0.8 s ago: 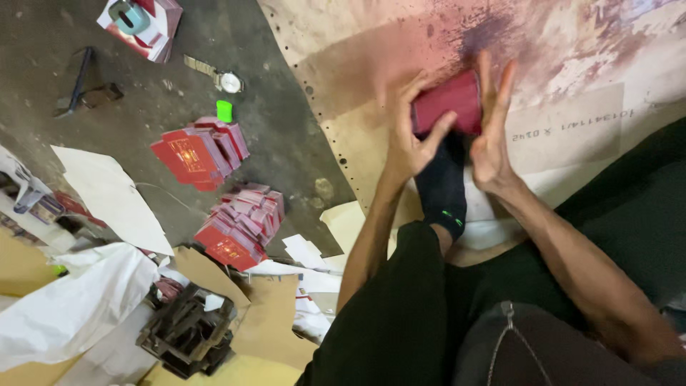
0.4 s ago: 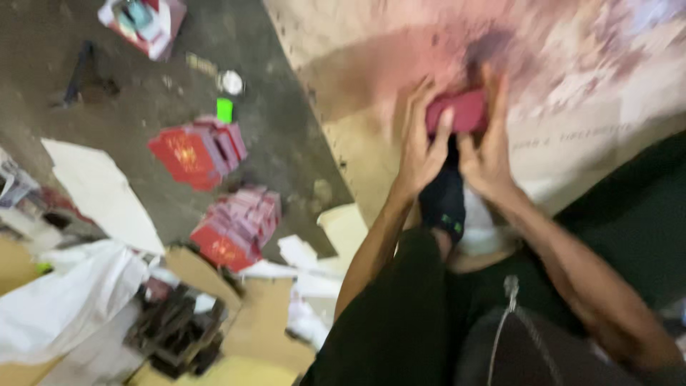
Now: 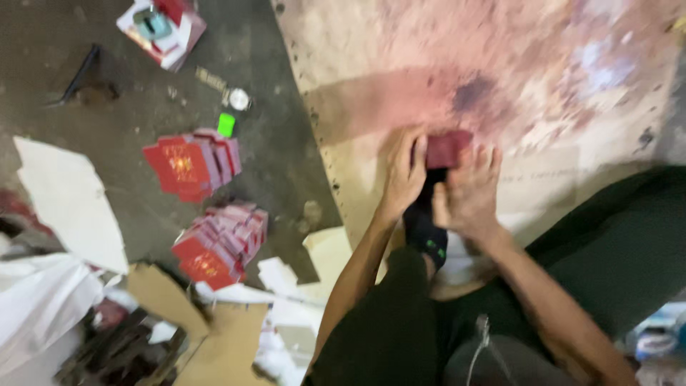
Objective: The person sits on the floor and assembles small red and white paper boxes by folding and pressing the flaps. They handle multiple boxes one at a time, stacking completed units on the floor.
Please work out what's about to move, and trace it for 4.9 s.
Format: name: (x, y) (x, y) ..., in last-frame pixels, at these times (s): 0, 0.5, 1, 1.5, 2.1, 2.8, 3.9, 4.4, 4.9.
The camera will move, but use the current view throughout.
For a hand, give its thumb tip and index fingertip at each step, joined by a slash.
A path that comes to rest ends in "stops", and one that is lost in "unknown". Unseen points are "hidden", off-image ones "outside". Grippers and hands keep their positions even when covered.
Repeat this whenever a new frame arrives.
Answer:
stack of red and white paper box blanks: (447, 148) (448, 152) (442, 155) (457, 125) (459, 127) (467, 117) (458, 145) (457, 136) (449, 63)
left hand: (436, 136)/(438, 128) (422, 137)/(426, 131) (437, 164)/(430, 146) (455, 125)/(443, 106) (440, 128)/(431, 109) (441, 130)/(446, 100) (446, 142)/(449, 126) (443, 135)/(447, 125) (418, 86)/(424, 53)
right hand: (442, 177)/(454, 141) (440, 170)/(458, 132) (452, 165)/(456, 131) (480, 104)/(496, 75) (497, 83)/(522, 54) (485, 113)/(541, 65) (463, 129)/(474, 100) (469, 125)/(474, 87) (434, 89)/(434, 47)

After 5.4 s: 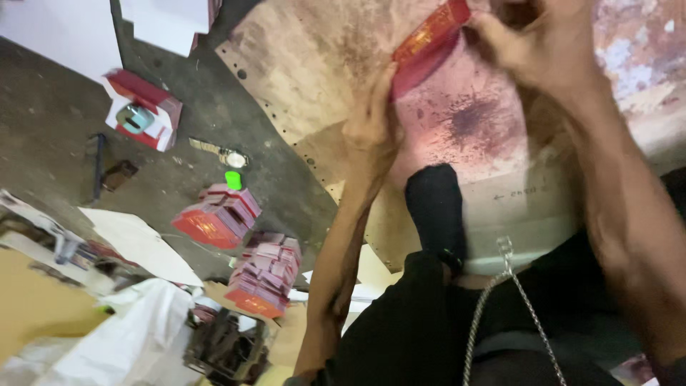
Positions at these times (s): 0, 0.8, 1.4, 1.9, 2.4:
stack of red and white paper box blanks: (429, 48) (469, 25) (464, 24) (473, 8) (500, 36)
left hand: (388, 89)/(391, 57) (455, 34)/(454, 12) (447, 59)/(454, 26) (450, 51)/(458, 4) (463, 69)/(478, 27)
right hand: (470, 25)/(466, 15) (432, 72)/outside (465, 57)/outside (491, 26)/outside (520, 60)/outside

